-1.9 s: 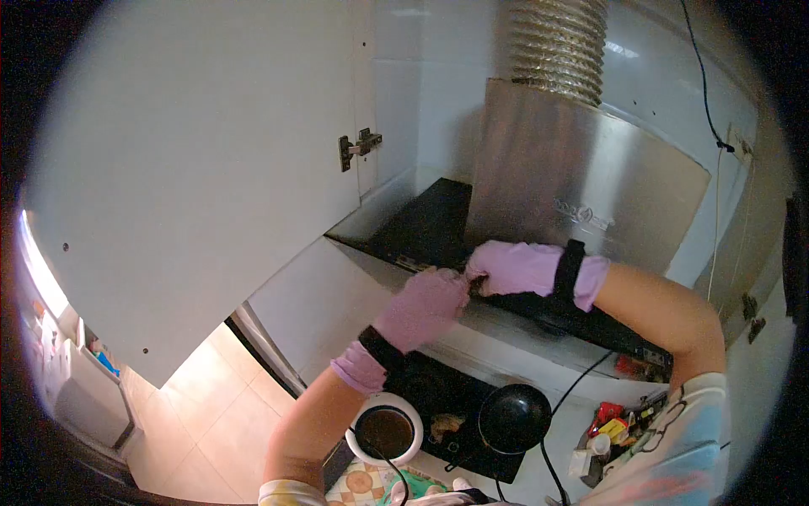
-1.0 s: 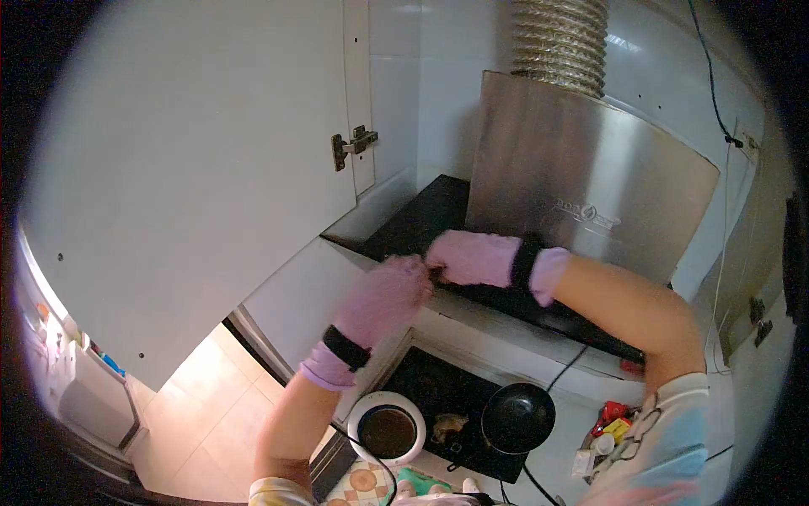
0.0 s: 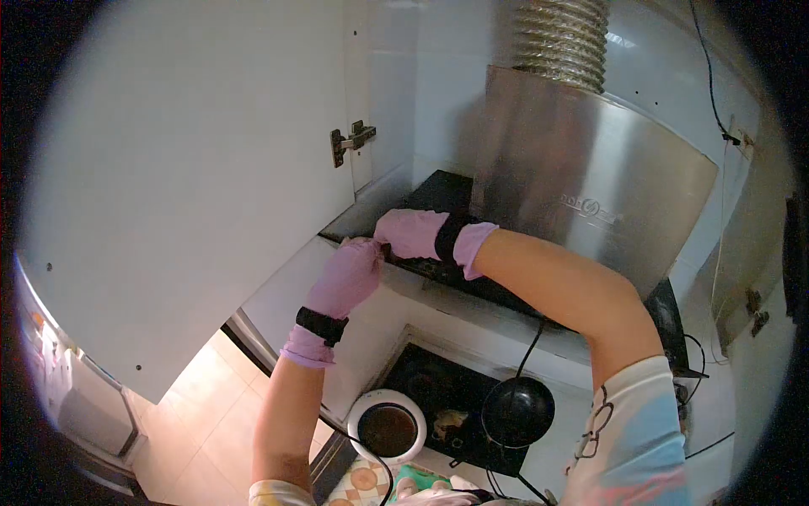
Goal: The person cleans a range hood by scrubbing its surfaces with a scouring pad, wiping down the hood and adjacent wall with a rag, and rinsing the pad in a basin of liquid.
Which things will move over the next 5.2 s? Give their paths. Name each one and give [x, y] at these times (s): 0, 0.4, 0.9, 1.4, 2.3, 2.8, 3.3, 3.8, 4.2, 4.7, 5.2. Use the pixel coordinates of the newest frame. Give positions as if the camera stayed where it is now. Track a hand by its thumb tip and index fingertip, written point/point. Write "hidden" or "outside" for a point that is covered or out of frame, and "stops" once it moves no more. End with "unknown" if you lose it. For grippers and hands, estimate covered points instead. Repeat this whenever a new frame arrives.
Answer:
dark steel wool scouring pad: [386, 252] [461, 277] [391, 251] [396, 252] [428, 270] [426, 266] [425, 270] [422, 257] [414, 260] [394, 254] [384, 245]
left hand: [374, 258]/[377, 255] [440, 290]/[448, 274] [385, 256]/[381, 256] [377, 266]/[383, 253] [371, 262]/[372, 254] [374, 260]/[378, 251] [393, 269]/[397, 256] [388, 264]/[391, 256] [387, 264]/[388, 254] [370, 255]/[369, 250] [368, 258]/[367, 253]
right hand: [398, 246]/[388, 243] [469, 280]/[457, 272] [406, 245]/[396, 242] [412, 247]/[402, 237] [445, 266]/[433, 262] [444, 259]/[429, 258] [438, 266]/[428, 260] [447, 245]/[450, 240] [427, 251]/[421, 245] [408, 253]/[398, 246] [400, 239]/[387, 235]

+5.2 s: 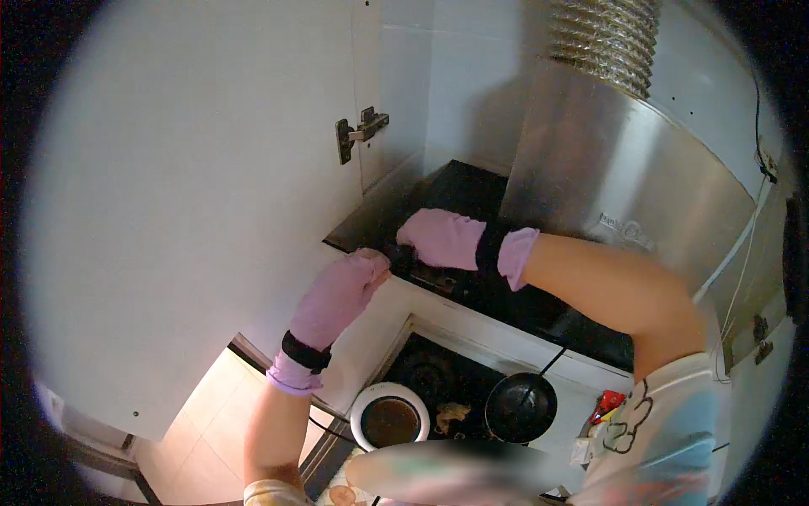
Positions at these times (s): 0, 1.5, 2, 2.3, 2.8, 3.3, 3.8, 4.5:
dark steel wool scouring pad: [401, 256] [377, 253] [382, 254] [345, 239] [435, 273] [457, 251] [457, 261] [533, 279]
left hand: [384, 275]/[383, 267] [337, 295]/[338, 266] [341, 299]/[349, 271] [344, 297]/[348, 270] [370, 273]/[373, 248] [444, 254]/[450, 224] [441, 271]/[453, 251] [521, 286]/[527, 273]
right hand: [420, 250]/[404, 244] [396, 255]/[375, 243] [398, 260]/[377, 244] [365, 245]/[348, 229] [449, 271]/[420, 261] [501, 250]/[468, 238] [539, 275]/[514, 260] [584, 297]/[568, 275]

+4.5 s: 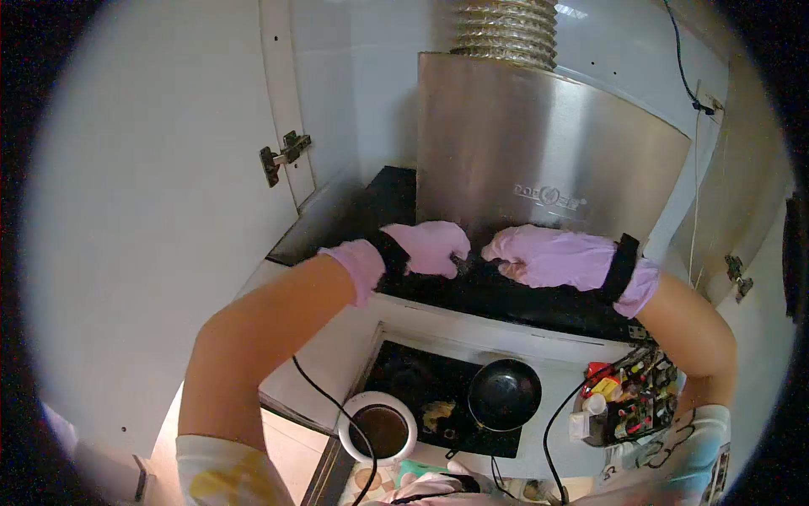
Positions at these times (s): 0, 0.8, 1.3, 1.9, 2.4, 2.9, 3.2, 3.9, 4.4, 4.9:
dark steel wool scouring pad: [463, 263] [454, 285] [352, 255] [329, 258] [337, 210] [327, 255] [317, 240] [353, 195] [373, 186] [377, 175]
left hand: [451, 272]/[457, 259] [336, 283]/[339, 272] [337, 285]/[338, 273] [299, 273]/[297, 267] [306, 270]/[301, 267] [310, 268]/[304, 265] [309, 268]/[304, 267] [296, 273]/[300, 267] [295, 274]/[297, 268] [288, 274]/[290, 265]
right hand: [510, 269]/[492, 252] [469, 285]/[455, 275] [364, 256]/[351, 245] [345, 256]/[331, 250] [351, 209]/[353, 206] [344, 251]/[325, 250] [337, 239]/[324, 231] [359, 191]/[358, 185] [371, 174]/[374, 172] [371, 162]/[373, 160]

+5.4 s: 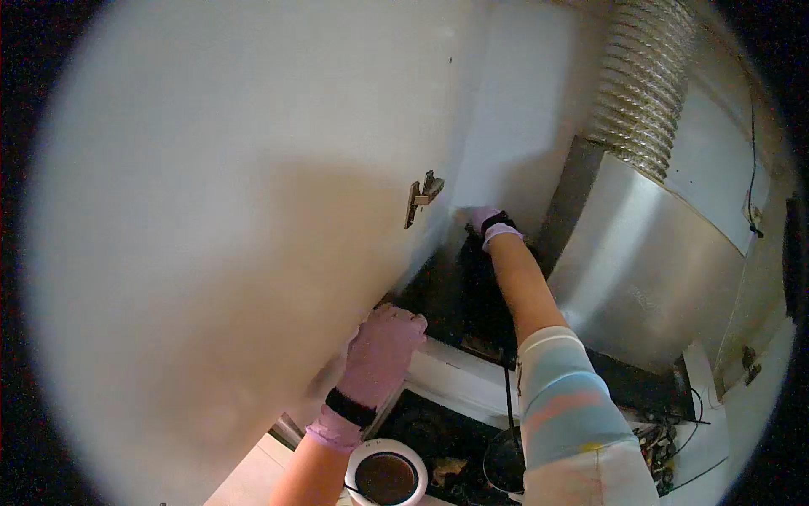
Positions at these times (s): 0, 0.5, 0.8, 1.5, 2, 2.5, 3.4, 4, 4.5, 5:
dark steel wool scouring pad: [470, 228] [451, 255] [444, 298] [450, 256] [459, 237] [458, 250] [455, 292] [497, 301] [515, 311] [510, 303]
left hand: [414, 334]/[416, 323] [428, 333]/[420, 328] [425, 329]/[418, 325] [463, 351]/[447, 330] [457, 352]/[444, 349] [454, 354]/[443, 346] [456, 349]/[453, 334] [480, 317]/[485, 287] [500, 324]/[513, 308] [495, 312]/[505, 299]
right hand: [471, 220]/[472, 216] [470, 260]/[462, 248] [472, 318]/[452, 300] [464, 257]/[460, 251] [461, 225]/[462, 224] [464, 217]/[463, 212] [477, 307]/[454, 283] [577, 322]/[555, 298] [576, 326]/[554, 311] [553, 361]/[543, 342]

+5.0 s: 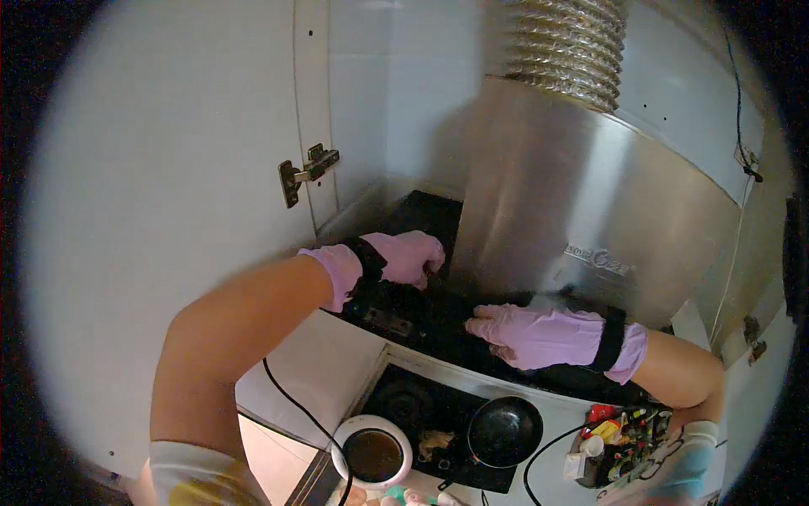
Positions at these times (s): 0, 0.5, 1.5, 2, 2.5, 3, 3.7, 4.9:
dark steel wool scouring pad: [434, 275] [447, 240] [456, 230] [461, 225] [435, 277] [439, 285] [458, 230] [462, 223]
left hand: [416, 286]/[429, 270] [431, 246]/[447, 233] [469, 187]/[472, 184] [447, 235]/[456, 228] [417, 280]/[431, 273] [417, 293]/[429, 278] [453, 230]/[466, 222] [448, 232]/[461, 223]
right hand: [480, 342]/[466, 319] [495, 344]/[468, 316] [496, 351]/[464, 318] [491, 349]/[455, 316] [489, 350]/[458, 315] [492, 346]/[461, 315] [493, 347]/[462, 311] [487, 356]/[446, 313]

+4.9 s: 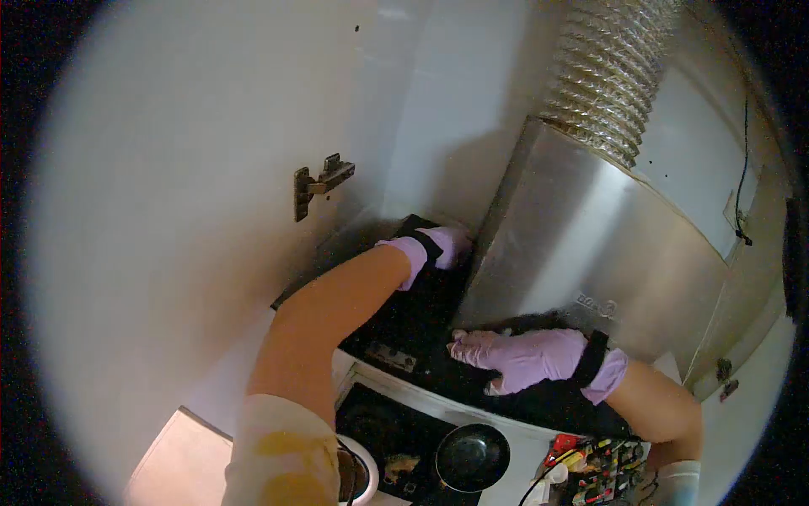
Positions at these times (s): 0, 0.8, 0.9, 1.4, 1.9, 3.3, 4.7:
dark steel wool scouring pad: [464, 254] [442, 341] [443, 333] [444, 310] [458, 267] [464, 264] [450, 299]
left hand: [449, 262]/[462, 254] [416, 349]/[429, 337] [415, 339]/[429, 327] [424, 317]/[436, 303] [442, 273]/[457, 260] [450, 264]/[454, 258] [426, 303]/[430, 298]
right hand: [488, 391]/[450, 348] [490, 386]/[458, 364] [492, 387]/[453, 352] [491, 390]/[454, 347] [488, 388]/[451, 344] [482, 389]/[439, 340] [492, 386]/[461, 348]

